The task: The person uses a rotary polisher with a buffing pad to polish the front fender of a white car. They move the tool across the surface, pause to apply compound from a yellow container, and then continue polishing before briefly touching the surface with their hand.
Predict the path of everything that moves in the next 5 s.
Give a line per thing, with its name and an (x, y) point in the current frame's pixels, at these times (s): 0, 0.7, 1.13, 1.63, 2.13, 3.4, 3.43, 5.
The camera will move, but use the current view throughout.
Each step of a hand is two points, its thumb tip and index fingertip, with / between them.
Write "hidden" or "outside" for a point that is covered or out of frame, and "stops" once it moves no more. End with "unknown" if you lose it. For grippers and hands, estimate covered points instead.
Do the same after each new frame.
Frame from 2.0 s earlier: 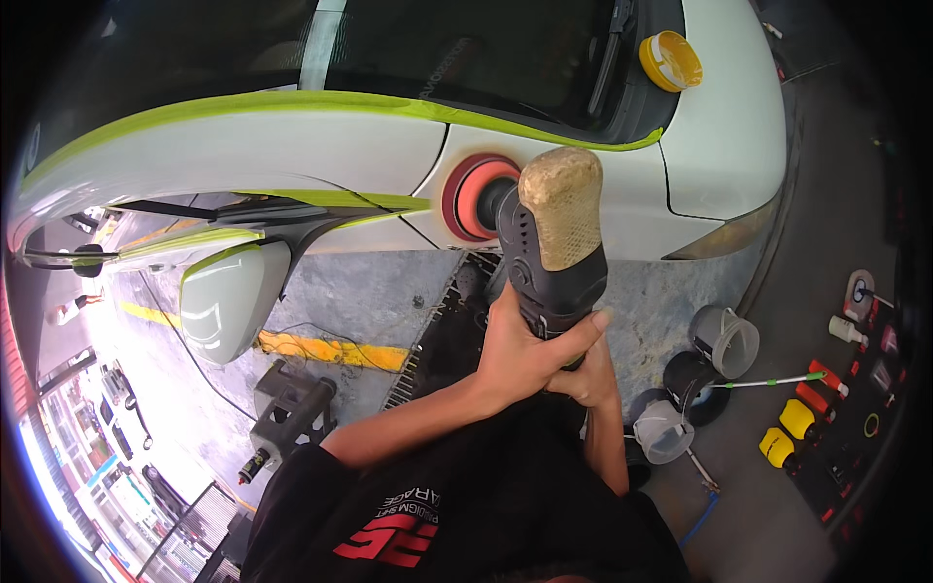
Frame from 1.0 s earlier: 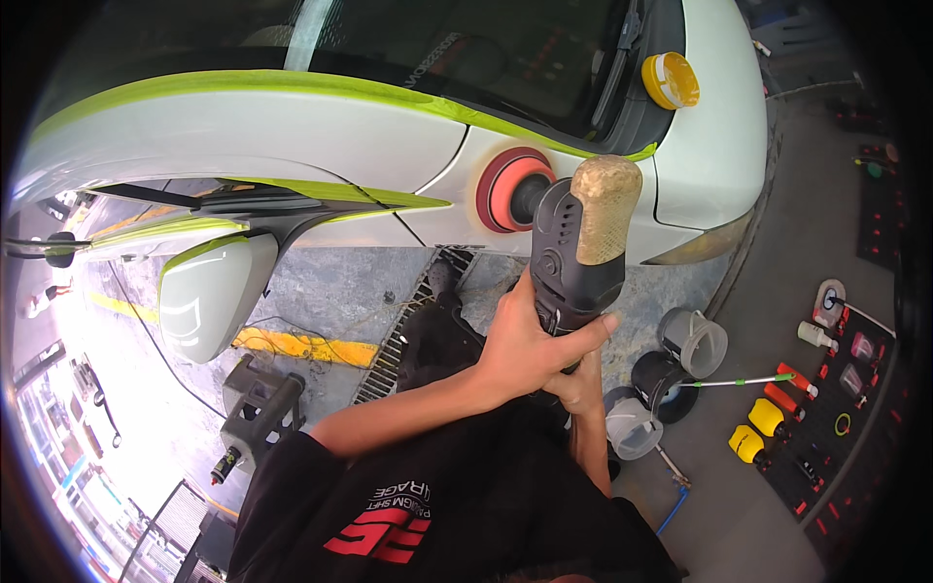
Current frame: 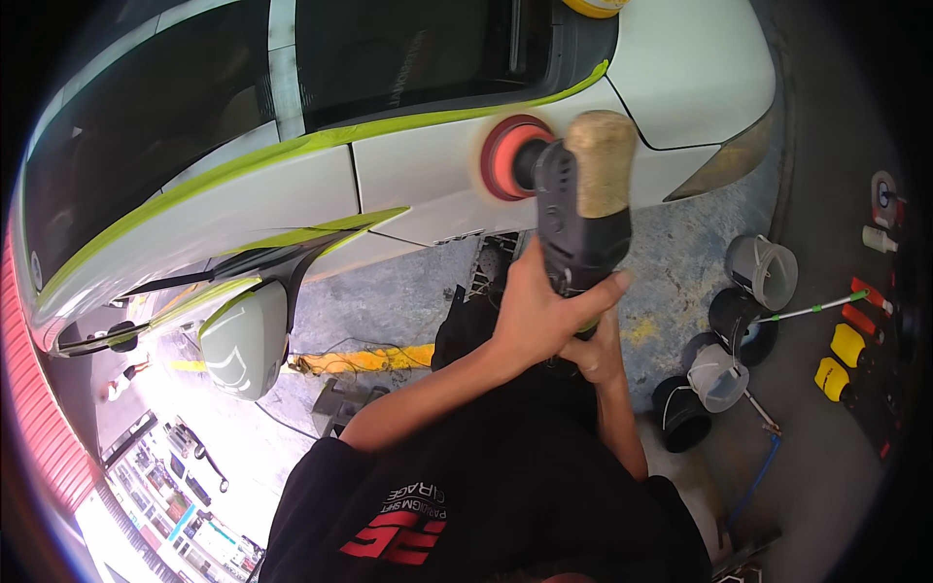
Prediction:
black rotary polisher with orange pad: (580, 219) (517, 230) (429, 249) (637, 190) (652, 177) (638, 170) (622, 174) (619, 221)
left hand: (620, 281)/(584, 242) (583, 286)/(558, 260) (525, 299)/(504, 274) (673, 245)/(644, 226) (712, 230)/(683, 219) (717, 211)/(683, 199) (713, 215)/(679, 202) (647, 275)/(619, 229)
right hand: (543, 339)/(549, 279) (519, 351)/(522, 277) (474, 371)/(479, 282) (606, 318)/(602, 255) (665, 318)/(653, 253) (685, 322)/(664, 262) (682, 323)/(661, 260) (573, 302)/(580, 252)

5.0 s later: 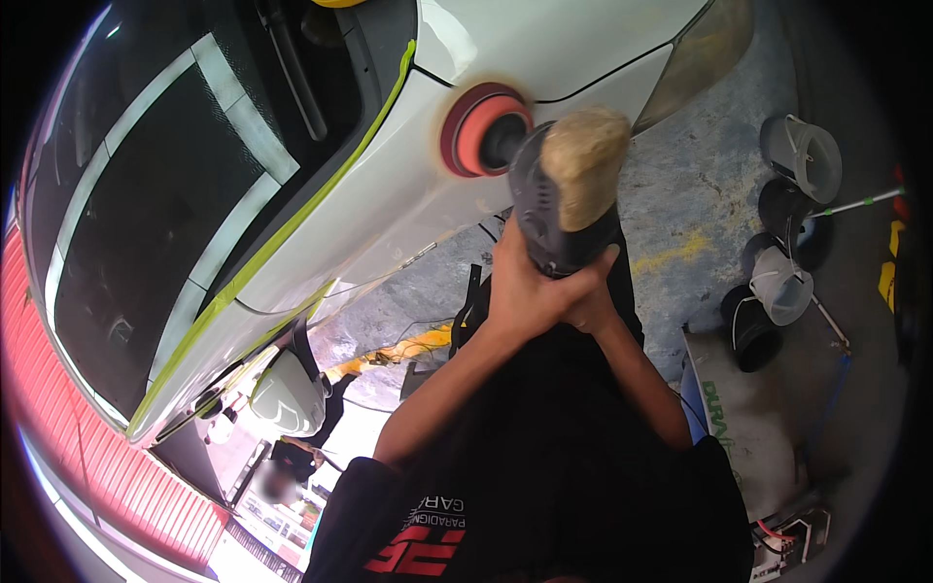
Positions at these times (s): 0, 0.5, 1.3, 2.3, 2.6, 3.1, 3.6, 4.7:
black rotary polisher with orange pad: (561, 197) (392, 290) (455, 252) (493, 220) (494, 225) (529, 213) (544, 204) (603, 184)
left hand: (603, 263)/(561, 208) (499, 297)/(472, 266) (524, 278)/(501, 253) (526, 278)/(488, 233) (538, 280)/(487, 239) (569, 268)/(521, 220) (608, 258)/(569, 220) (652, 247)/(624, 209)
right hand: (528, 308)/(532, 241) (474, 338)/(458, 270) (490, 305)/(481, 240) (458, 311)/(463, 246) (462, 324)/(466, 256) (486, 315)/(492, 246) (537, 311)/(536, 253) (592, 286)/(596, 235)

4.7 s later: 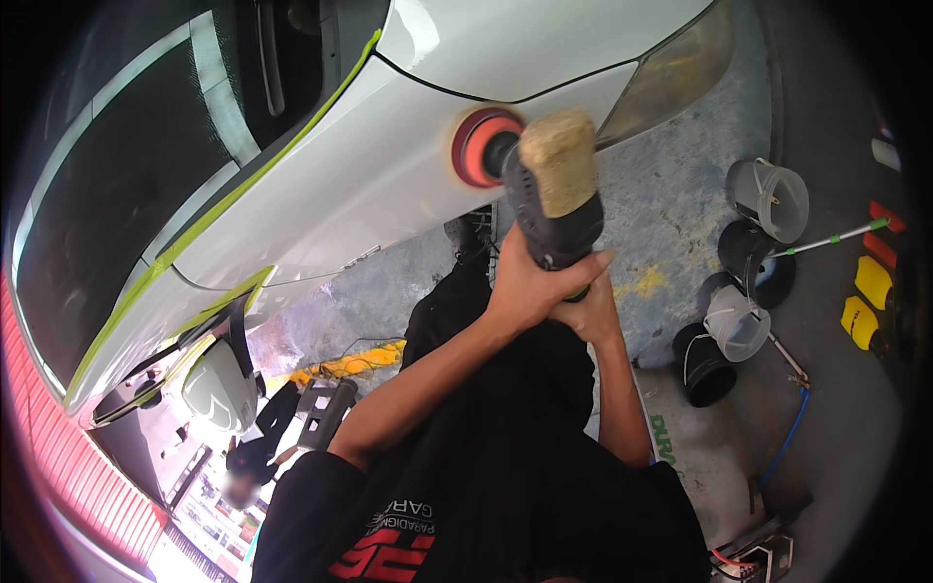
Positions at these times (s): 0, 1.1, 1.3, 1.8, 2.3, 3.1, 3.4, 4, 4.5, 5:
black rotary polisher with orange pad: (551, 197) (538, 223) (480, 248) (515, 229) (514, 222) (531, 194) (467, 184) (352, 268) (442, 220) (464, 202)
left hand: (597, 261)/(571, 223) (592, 278)/(571, 246) (556, 286)/(538, 262) (585, 280)/(556, 240) (581, 272)/(550, 235) (567, 266)/(522, 205) (520, 265)/(477, 203) (386, 328)/(343, 263) (451, 308)/(413, 241) (471, 306)/(444, 223)
right hand: (532, 301)/(541, 250) (531, 329)/(537, 267) (507, 339)/(510, 272) (520, 326)/(530, 269) (517, 326)/(523, 269) (490, 308)/(509, 237) (467, 308)/(482, 233) (384, 337)/(374, 286) (426, 311)/(432, 260) (443, 329)/(438, 267)

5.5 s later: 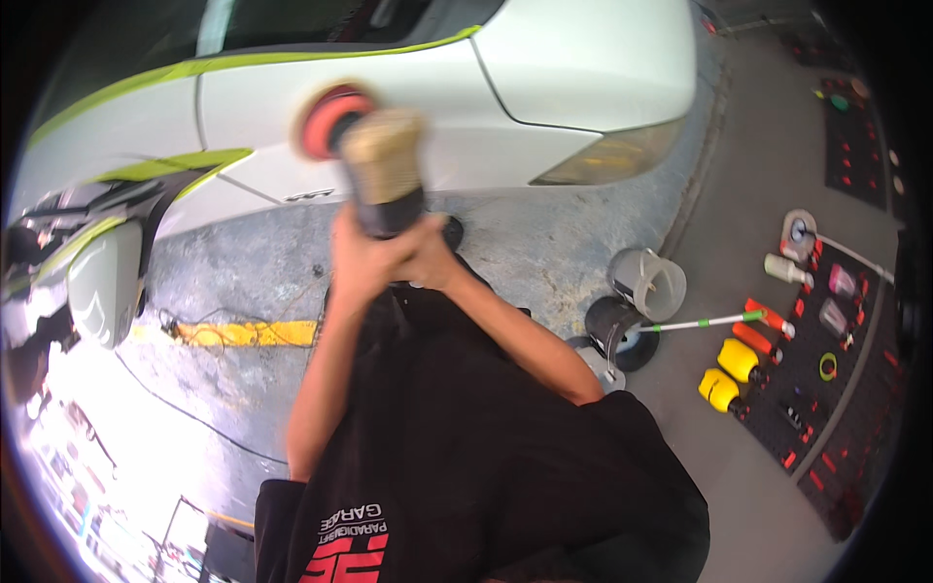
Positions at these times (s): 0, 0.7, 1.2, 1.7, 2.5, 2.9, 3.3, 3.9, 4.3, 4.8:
black rotary polisher with orange pad: (382, 175) (339, 197) (383, 159) (343, 176) (320, 194) (305, 197) (311, 190) (466, 201) (323, 218) (476, 212)
left hand: (431, 227)/(407, 198) (389, 227)/(373, 190) (438, 202)/(418, 155) (401, 205)/(399, 167) (341, 230)/(362, 175) (319, 238)/(337, 179) (334, 234)/(348, 173) (507, 243)/(502, 207) (397, 243)/(381, 205) (525, 257)/(508, 222)
right hand: (373, 272)/(369, 221) (394, 255)/(384, 184) (435, 232)/(425, 156) (422, 258)/(389, 160) (414, 281)/(389, 172) (393, 284)/(368, 173) (412, 278)/(372, 163) (502, 283)/(504, 208) (397, 281)/(391, 218) (473, 283)/(488, 225)

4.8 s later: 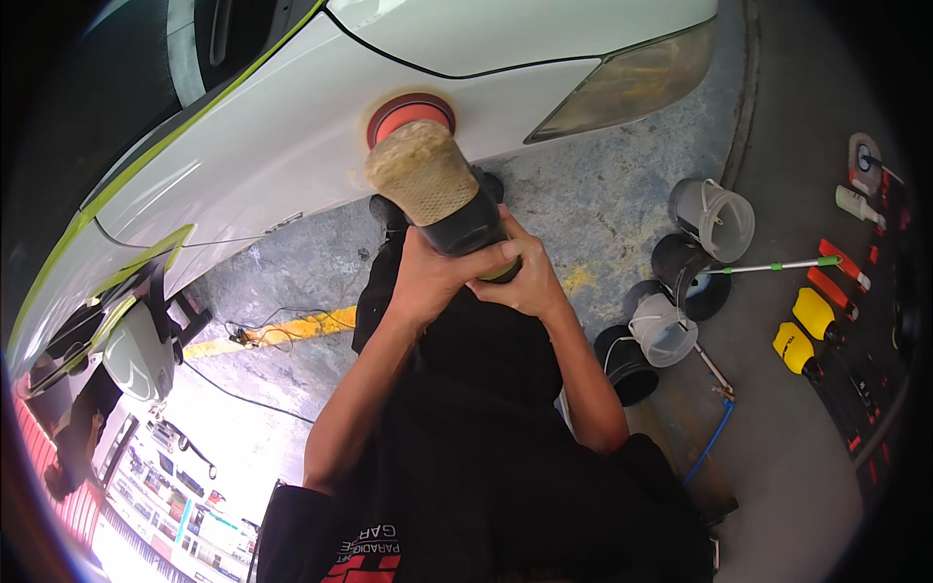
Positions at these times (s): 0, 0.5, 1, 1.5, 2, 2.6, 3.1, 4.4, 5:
black rotary polisher with orange pad: (445, 201) (293, 263) (438, 185) (311, 230) (358, 216) (321, 233) (262, 266) (282, 241) (243, 266)
left hand: (509, 251)/(486, 205) (350, 289)/(332, 247) (454, 268)/(431, 214) (338, 292)/(324, 259) (365, 297)/(359, 251) (336, 308)/(337, 269) (290, 309)/(249, 280) (280, 305)/(244, 255) (258, 313)/(220, 271)
right hand: (467, 282)/(473, 207) (354, 313)/(345, 245) (419, 288)/(437, 231) (330, 320)/(328, 264) (358, 312)/(367, 261) (341, 321)/(343, 267) (265, 348)/(258, 283) (232, 325)/(232, 257) (209, 340)/(206, 275)

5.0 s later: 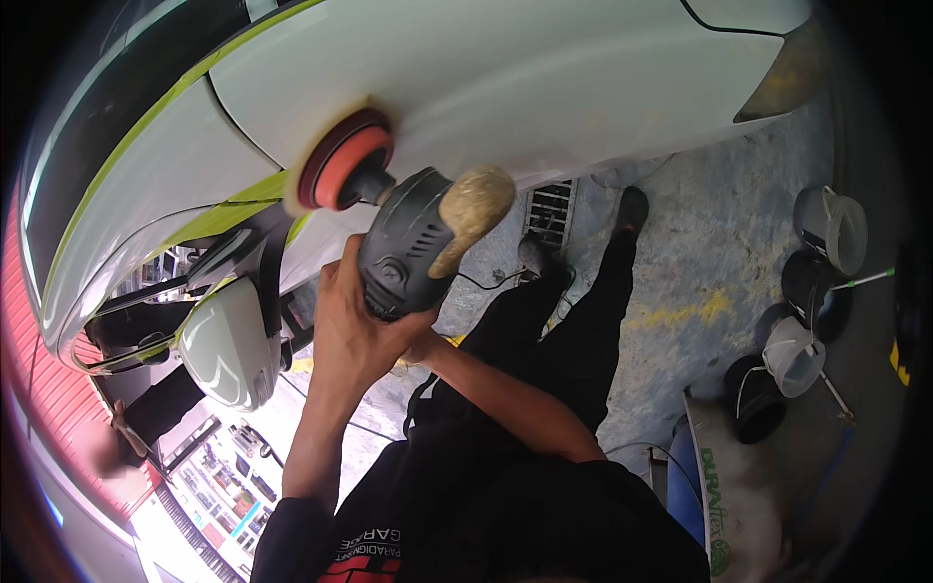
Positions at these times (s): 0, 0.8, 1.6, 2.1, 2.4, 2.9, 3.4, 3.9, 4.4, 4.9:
black rotary polisher with orange pad: (411, 240) (562, 164) (480, 191) (599, 149) (640, 132) (686, 137) (722, 138) (736, 140) (741, 135) (742, 133)
left hand: (433, 302)/(379, 240) (578, 246)/(510, 175) (535, 273)/(464, 204) (629, 230)/(563, 156) (679, 216)/(610, 144) (736, 217)/(658, 157) (787, 209)/(720, 158) (807, 206)/(741, 163) stops
right hand: (345, 338)/(348, 254) (432, 284)/(438, 198) (428, 332)/(423, 248) (513, 284)/(499, 196) (555, 264)/(540, 177) (623, 283)/(615, 185) (699, 282)/(689, 203) (729, 284)/(720, 205) (740, 280)/(727, 196) (737, 285)/(727, 197)

